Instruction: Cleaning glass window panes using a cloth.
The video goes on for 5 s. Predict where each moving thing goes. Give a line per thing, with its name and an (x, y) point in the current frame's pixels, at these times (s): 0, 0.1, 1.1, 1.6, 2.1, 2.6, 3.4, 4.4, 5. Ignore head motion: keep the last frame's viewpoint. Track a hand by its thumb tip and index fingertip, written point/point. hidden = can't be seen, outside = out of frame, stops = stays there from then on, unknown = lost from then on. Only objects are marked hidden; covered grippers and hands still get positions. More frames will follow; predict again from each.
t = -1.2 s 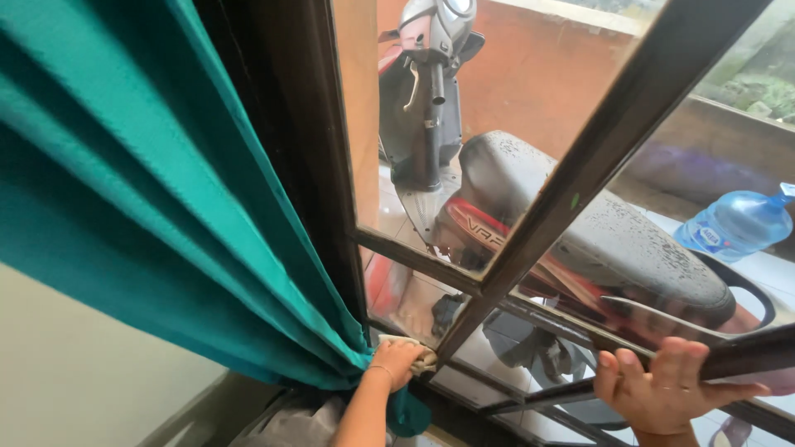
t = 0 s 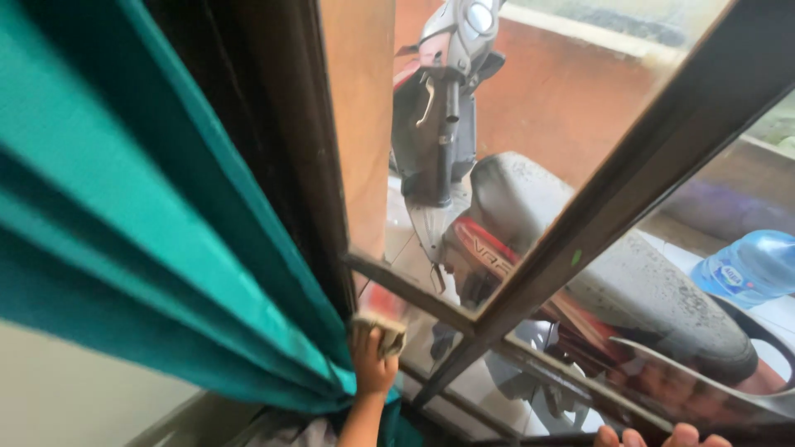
beige cleaning cloth: (379, 333) (377, 338) (453, 367) (509, 388) outside outside outside outside outside

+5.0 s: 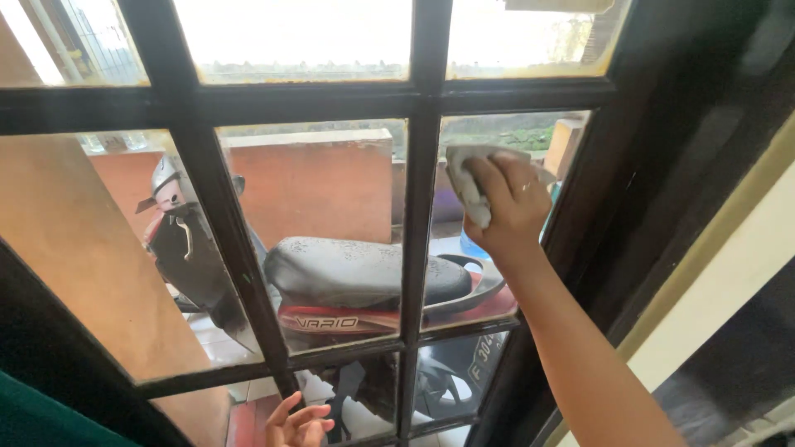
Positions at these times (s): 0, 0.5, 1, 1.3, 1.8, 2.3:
beige cleaning cloth: (478, 174) (444, 308) (550, 263) (525, 159) (480, 316) (378, 280)
left hand: (317, 419)/(294, 396) (319, 410)/(299, 388) (302, 422)/(281, 398) (308, 424)/(289, 400) (321, 428)/(305, 403) (308, 434)/(291, 407)
right hand: (469, 181)/(472, 160) (431, 325)/(430, 303) (528, 253)/(556, 251) (511, 168)/(526, 142) (469, 332)/(473, 313) (376, 283)/(364, 263)

